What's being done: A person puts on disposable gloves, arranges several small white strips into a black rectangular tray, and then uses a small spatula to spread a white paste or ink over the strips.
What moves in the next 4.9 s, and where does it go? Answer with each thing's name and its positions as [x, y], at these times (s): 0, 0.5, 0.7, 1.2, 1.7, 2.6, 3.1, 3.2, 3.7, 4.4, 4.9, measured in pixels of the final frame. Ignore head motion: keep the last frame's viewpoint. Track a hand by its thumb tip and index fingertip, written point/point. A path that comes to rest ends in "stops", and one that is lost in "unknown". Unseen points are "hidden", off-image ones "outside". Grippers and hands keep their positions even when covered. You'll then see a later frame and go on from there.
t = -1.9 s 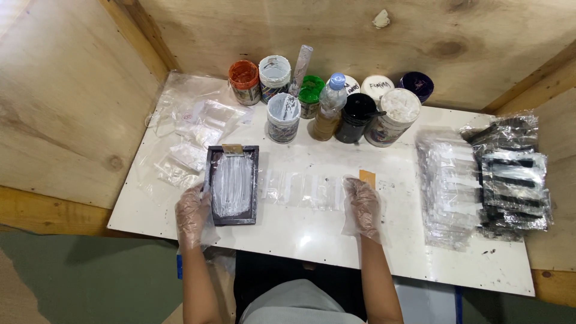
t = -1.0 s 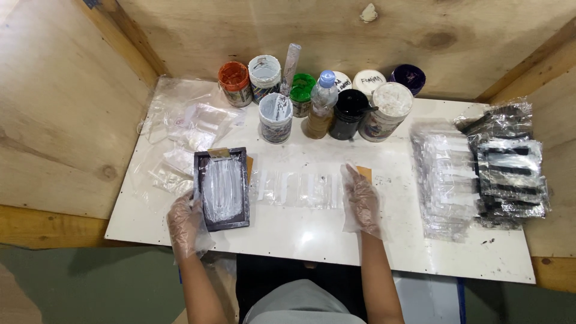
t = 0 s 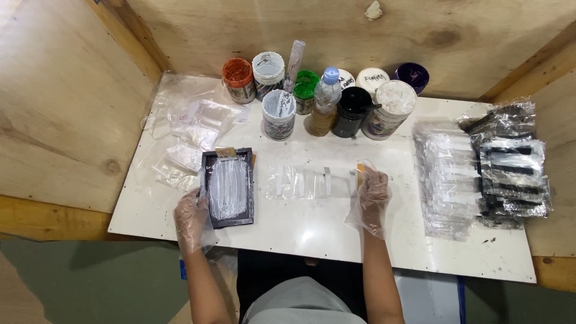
clear plastic strip with white printed bars: [313, 183] [318, 187] [320, 192] [327, 192] [328, 194] [355, 160] [447, 156] [457, 151] [464, 148] [474, 152] [477, 151]
left hand: [204, 198]/[201, 190] [193, 190]/[189, 189] [240, 187]/[231, 175] [279, 181]/[276, 182] [286, 186]/[280, 189] [309, 143]/[302, 138] [408, 121]/[403, 118] [425, 118]/[417, 117] [457, 89]/[444, 91] [467, 89]/[461, 89] [499, 77]/[483, 81]
right hand: [366, 175]/[363, 168] [375, 177]/[368, 170] [378, 178]/[374, 172] [384, 180]/[384, 175] [387, 177]/[386, 173] [419, 168]/[428, 168] [480, 180]/[498, 179] [485, 184]/[503, 186] [496, 189]/[515, 198] [503, 202]/[522, 211] [496, 200]/[520, 207]

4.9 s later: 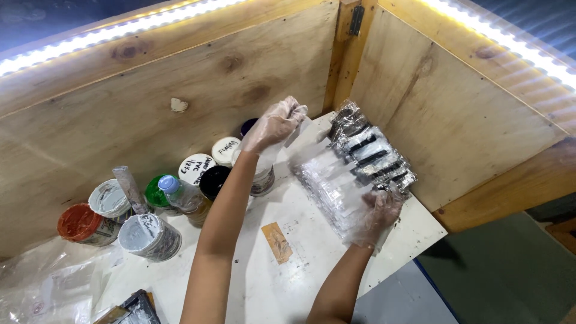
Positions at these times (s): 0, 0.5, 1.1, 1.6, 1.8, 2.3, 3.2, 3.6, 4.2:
black screen-printing frame with white ink: [131, 312] [131, 312] [131, 312] [131, 312] [131, 312] [131, 312] outside [194, 307] [276, 246]
clear plastic strip with white printed bars: [338, 165] [338, 174] [336, 177] [340, 196] stops
left hand: [307, 112]/[300, 118] [312, 117]/[306, 125] [314, 125]/[309, 119] [332, 121]/[322, 105] [310, 168]/[318, 149] [147, 315]/[144, 298] outside outside [266, 278]/[257, 273]
right hand: [377, 191]/[395, 186] [375, 191]/[388, 186] [379, 205]/[383, 191] [404, 216]/[407, 205] [410, 221]/[413, 210] [408, 232]/[412, 219] [294, 215]/[292, 215] [287, 217]/[282, 217] [332, 215]/[327, 213]

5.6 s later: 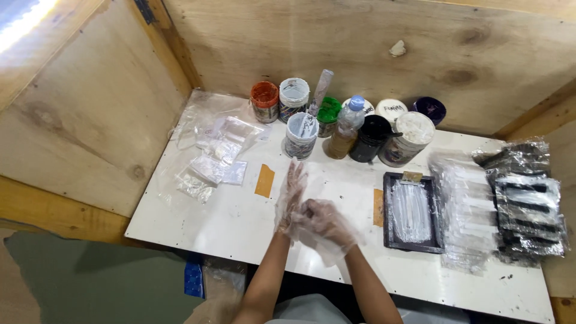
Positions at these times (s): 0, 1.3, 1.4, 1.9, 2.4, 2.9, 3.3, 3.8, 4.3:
blank clear plastic strip: hidden [211, 177] [215, 174] [274, 187] [318, 214] [327, 208] [314, 202] [322, 209] [343, 205]
left hand: [300, 190]/[308, 175] [225, 167]/[220, 169] [221, 166]/[218, 169] [277, 171]/[268, 165] [317, 190]/[318, 190] [291, 206]/[315, 198] [303, 185]/[301, 184] [327, 198]/[326, 195] [326, 215]/[326, 212]
right hand: [293, 228]/[298, 218] [328, 196]/[323, 200] [328, 195]/[323, 200] [323, 201]/[337, 179] [337, 189]/[360, 174] [367, 182]/[385, 173] [366, 183]/[375, 170] [336, 197]/[354, 171] [373, 182]/[397, 173]

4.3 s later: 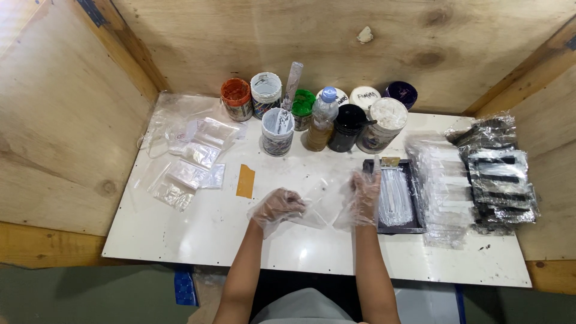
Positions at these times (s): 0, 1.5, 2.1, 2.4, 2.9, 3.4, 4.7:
blank clear plastic strip: [322, 198] [304, 189] stops
left hand: [307, 210]/[307, 207] [247, 164]/[242, 170] [245, 185]/[245, 177] [264, 194]/[248, 170] [264, 194]/[253, 170] [263, 194]/[252, 170] [258, 197]/[257, 187]
right hand: [350, 172]/[372, 161] [338, 195]/[357, 171] [337, 197]/[356, 177] [338, 198]/[354, 175] [349, 191]/[363, 173] [351, 201]/[365, 180] [356, 199]/[362, 170]

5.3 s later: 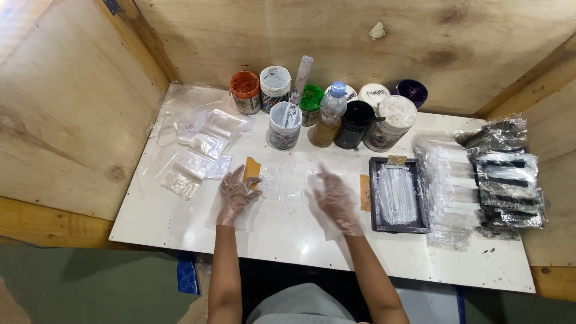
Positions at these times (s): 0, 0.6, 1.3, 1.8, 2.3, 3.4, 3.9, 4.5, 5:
left hand: [261, 192]/[260, 180] [262, 193]/[261, 181] [267, 173]/[263, 166] [277, 171]/[267, 170] [274, 179]/[266, 172] [217, 160]/[223, 166] [203, 167]/[216, 165] [283, 181]/[273, 172] [289, 194]/[290, 181]
right hand: [313, 191]/[321, 165] [322, 197]/[320, 170] [333, 182]/[336, 155] [332, 181]/[333, 160] [335, 189]/[335, 165] [278, 180]/[279, 161] [272, 190]/[272, 167] [303, 194]/[306, 168] [312, 203]/[312, 183]

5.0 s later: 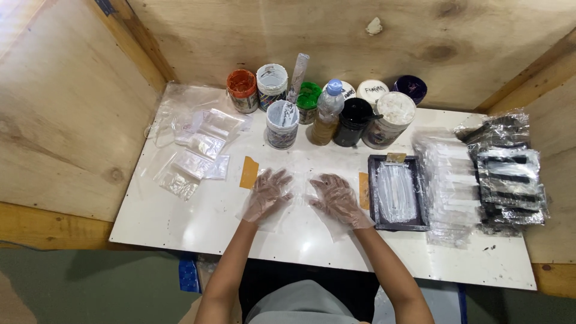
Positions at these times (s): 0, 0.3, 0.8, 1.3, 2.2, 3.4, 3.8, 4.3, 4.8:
blank clear plastic strip: [301, 187] [302, 185] [307, 186] [306, 185] [338, 194] [348, 203] [353, 203] [323, 198] [303, 189]
left hand: [288, 192]/[290, 179] [291, 197]/[291, 181] [293, 198]/[294, 182] [293, 194]/[293, 177] [321, 202]/[324, 184] [381, 244]/[385, 216] [317, 206]/[325, 206] [276, 193]/[278, 199] [258, 192]/[253, 193]
right hand: [311, 201]/[311, 180] [312, 196]/[316, 174] [324, 190]/[331, 170] [326, 190]/[334, 170] [367, 182]/[375, 174] [415, 206]/[426, 192] [427, 200]/[432, 194] [440, 186]/[429, 179] [358, 188]/[352, 174]

